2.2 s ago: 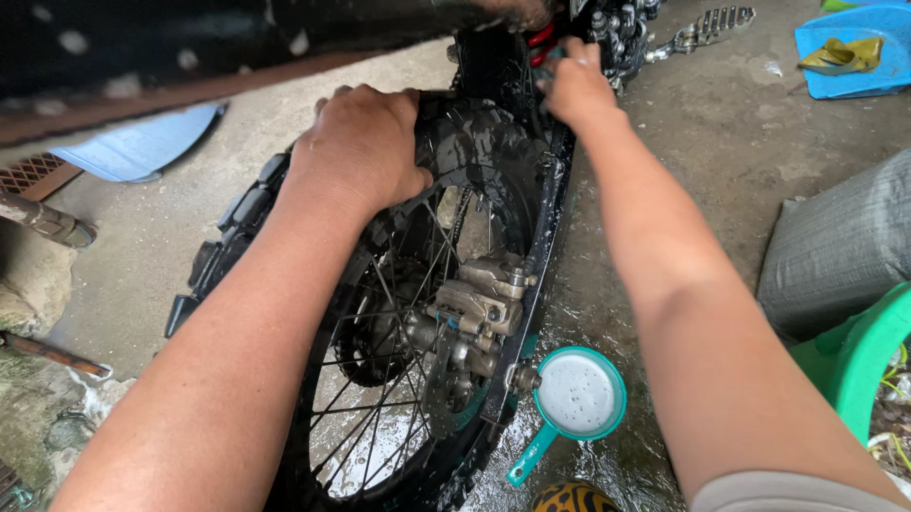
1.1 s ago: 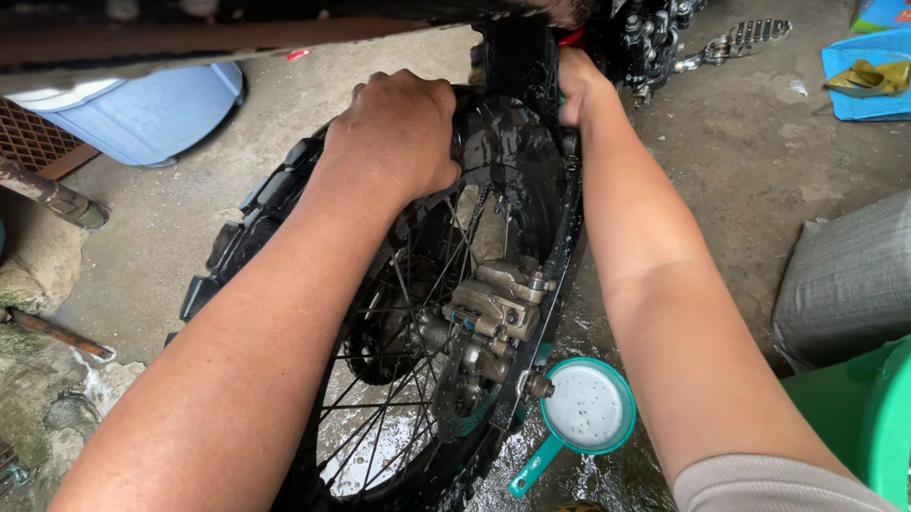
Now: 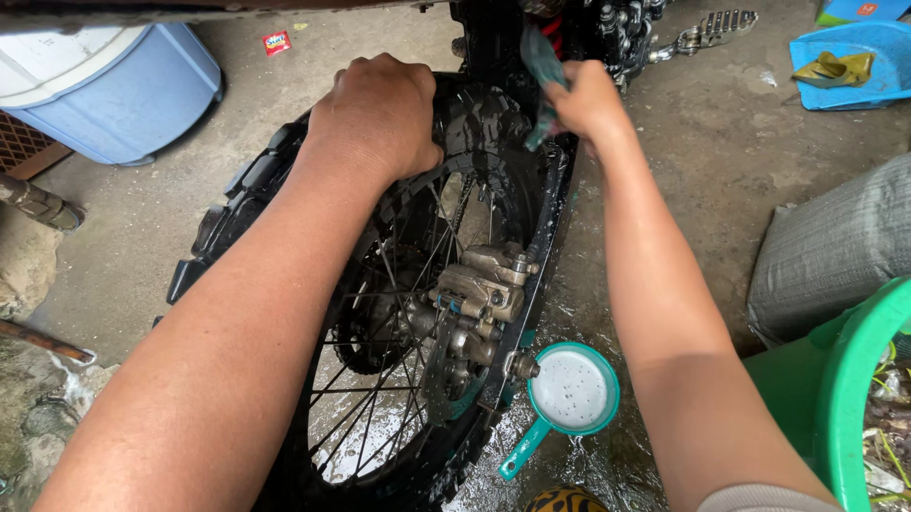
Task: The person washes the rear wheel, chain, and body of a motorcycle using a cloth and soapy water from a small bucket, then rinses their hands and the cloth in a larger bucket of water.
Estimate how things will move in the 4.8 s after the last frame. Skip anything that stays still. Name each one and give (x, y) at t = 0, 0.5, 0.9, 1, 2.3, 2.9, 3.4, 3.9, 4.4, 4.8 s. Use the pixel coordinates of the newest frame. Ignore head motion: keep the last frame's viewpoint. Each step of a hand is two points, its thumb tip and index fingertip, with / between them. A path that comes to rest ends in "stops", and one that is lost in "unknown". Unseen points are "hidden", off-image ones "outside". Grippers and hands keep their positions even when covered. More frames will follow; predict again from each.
teal patterned washcloth: (542, 78) (497, 66) (469, 58) (490, 85) (582, 100) (578, 105) (589, 94) (574, 197) (563, 259) (564, 298)
left hand: (426, 160)/(413, 97) (426, 155)/(419, 92) (420, 158)/(417, 99) (419, 158)/(414, 96) (443, 159)/(423, 85) (447, 158)/(430, 84) (456, 157)/(440, 76) (452, 157)/(435, 79) (446, 161)/(428, 84) (440, 169)/(414, 84)
right hand: (548, 89)/(547, 90) (524, 59)/(513, 38) (513, 74)/(497, 62) (516, 95)/(520, 92) (594, 110)/(600, 84) (600, 114)/(600, 90) (600, 95)/(616, 75) (573, 199)/(584, 188) (558, 260)/(574, 250) (562, 298)/(571, 274)

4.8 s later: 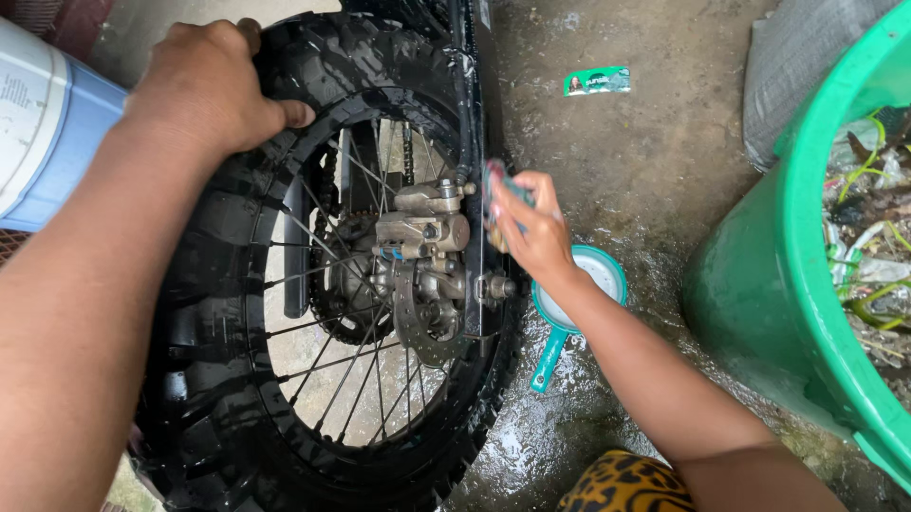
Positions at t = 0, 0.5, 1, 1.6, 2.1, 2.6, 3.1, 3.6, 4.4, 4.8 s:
teal patterned washcloth: (501, 199) (504, 244) (491, 225) (498, 262) (494, 188) (508, 198) (500, 145) (501, 123) (508, 190) (495, 47)
left hand: (308, 124)/(239, 48) (453, 138)/(443, 96) (471, 311)/(479, 296) (311, 76)/(297, 46) (304, 64)/(248, 24) (303, 64)/(245, 29) (305, 63)/(247, 28) (303, 69)/(249, 38) (296, 62)/(239, 32) (296, 62)/(238, 33)
right hand: (500, 201)/(497, 172) (496, 239)/(489, 224) (474, 219)/(476, 202) (481, 261)/(485, 239) (487, 174)/(499, 159) (493, 191)/(485, 171) (477, 129)/(478, 109) (480, 117)/(479, 98) (492, 175)/(486, 159) (488, 7)/outside

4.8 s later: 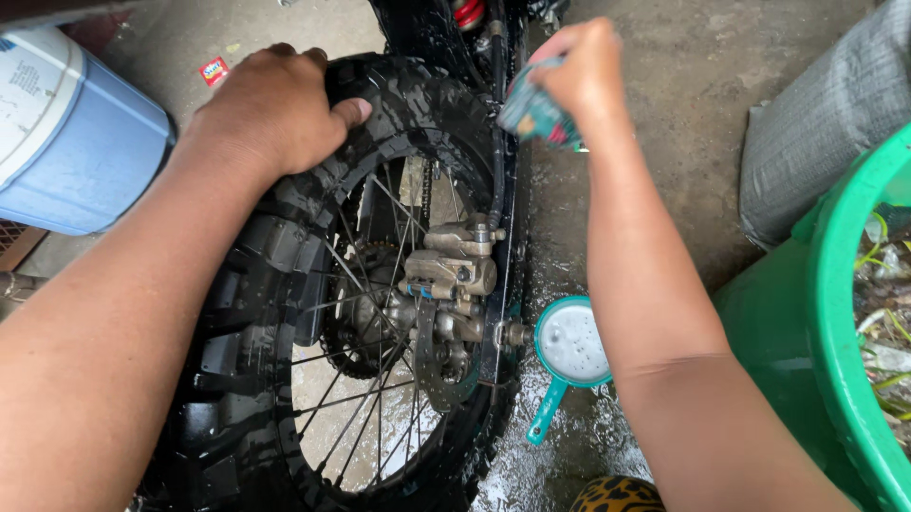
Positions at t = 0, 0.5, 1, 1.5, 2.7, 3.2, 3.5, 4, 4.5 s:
teal patterned washcloth: (537, 111) (535, 119) (530, 116) (480, 49) (499, 71) (520, 37) (486, 50) (497, 62) (497, 62)
right hand: (537, 76)/(543, 60) (523, 99)/(518, 83) (518, 85)/(507, 71) (485, 65)/(484, 40) (482, 61)/(487, 32) (541, 37)/(520, 23) (485, 47)/(474, 31) (496, 52)/(489, 32) (508, 53)/(511, 35)

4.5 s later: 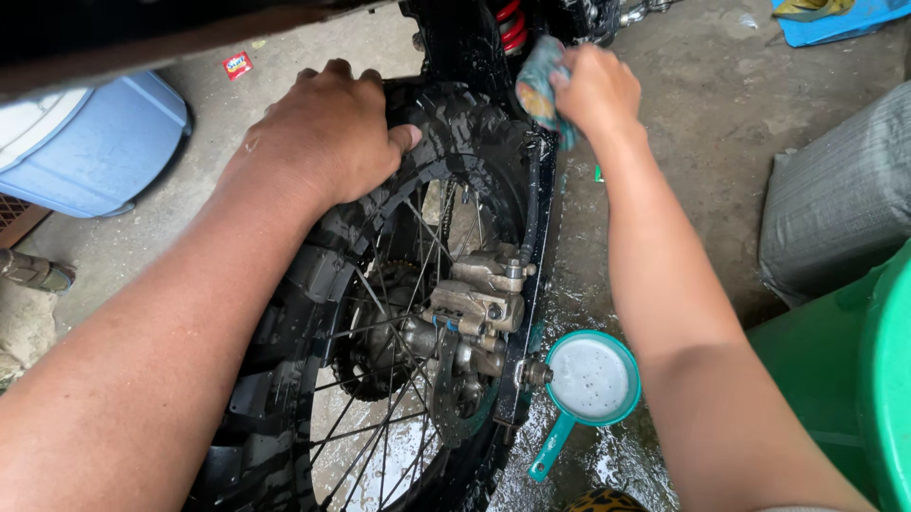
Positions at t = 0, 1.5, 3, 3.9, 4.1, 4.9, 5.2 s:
teal patterned washcloth: (544, 88) (556, 36) (556, 315) (580, 114) (585, 115) (581, 182) (540, 59)
left hand: (418, 130)/(367, 96) (418, 138)/(371, 90) (435, 124)/(385, 88) (439, 128)/(390, 90) (435, 125)/(388, 87) (430, 133)/(381, 90) (427, 134)/(378, 91)
right hand: (557, 81)/(560, 63) (560, 51)/(556, 17) (573, 279)/(557, 300) (589, 110)/(588, 88) (590, 107)/(574, 101) (588, 182)/(585, 156) (550, 26)/(569, 13)

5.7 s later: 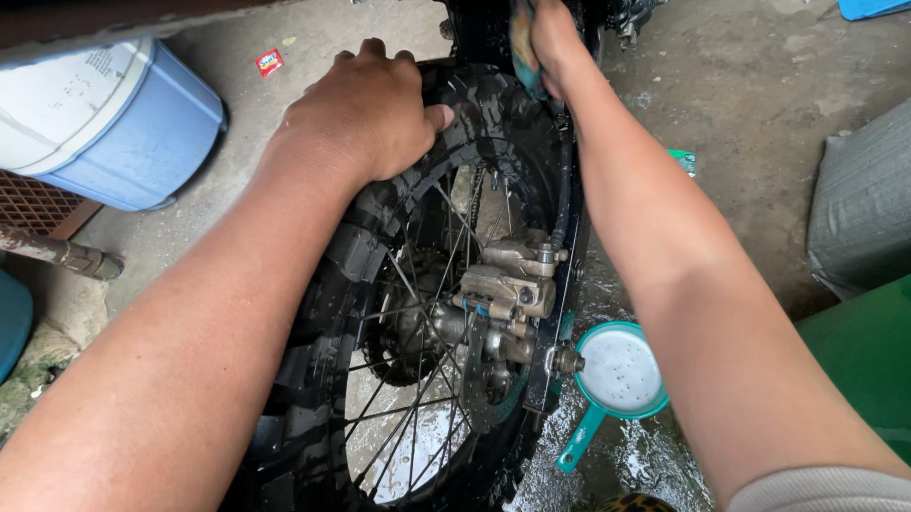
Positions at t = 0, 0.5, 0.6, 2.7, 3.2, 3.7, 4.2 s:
teal patterned washcloth: (524, 54) (455, 19) (451, 40) (619, 376) (667, 330) (501, 46) outside
left hand: (446, 115)/(400, 77) (448, 116)/(405, 81) (450, 115)/(410, 77) (459, 116)/(420, 83) (449, 99)/(398, 60) outside/(370, 16) outside/(317, 38)
right hand: outside/(514, 20) (497, 32)/outside (498, 48)/(461, 29) (614, 348)/(617, 350) (668, 335)/(656, 294) (561, 36)/outside outside

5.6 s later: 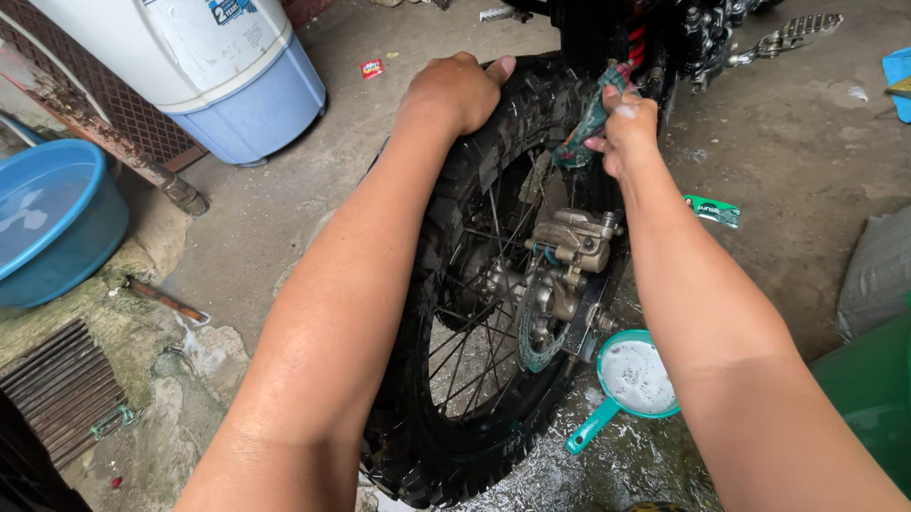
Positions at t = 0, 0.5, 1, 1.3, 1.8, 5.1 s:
teal patterned washcloth: (595, 114) (552, 116) (535, 123) (526, 111) (612, 92) (403, 458)
right hand: (608, 85)/(598, 98) (570, 92)/(555, 100) (527, 139)/(529, 132) (530, 127)/(536, 127) (609, 89)/(633, 85) (400, 478)/(399, 456)

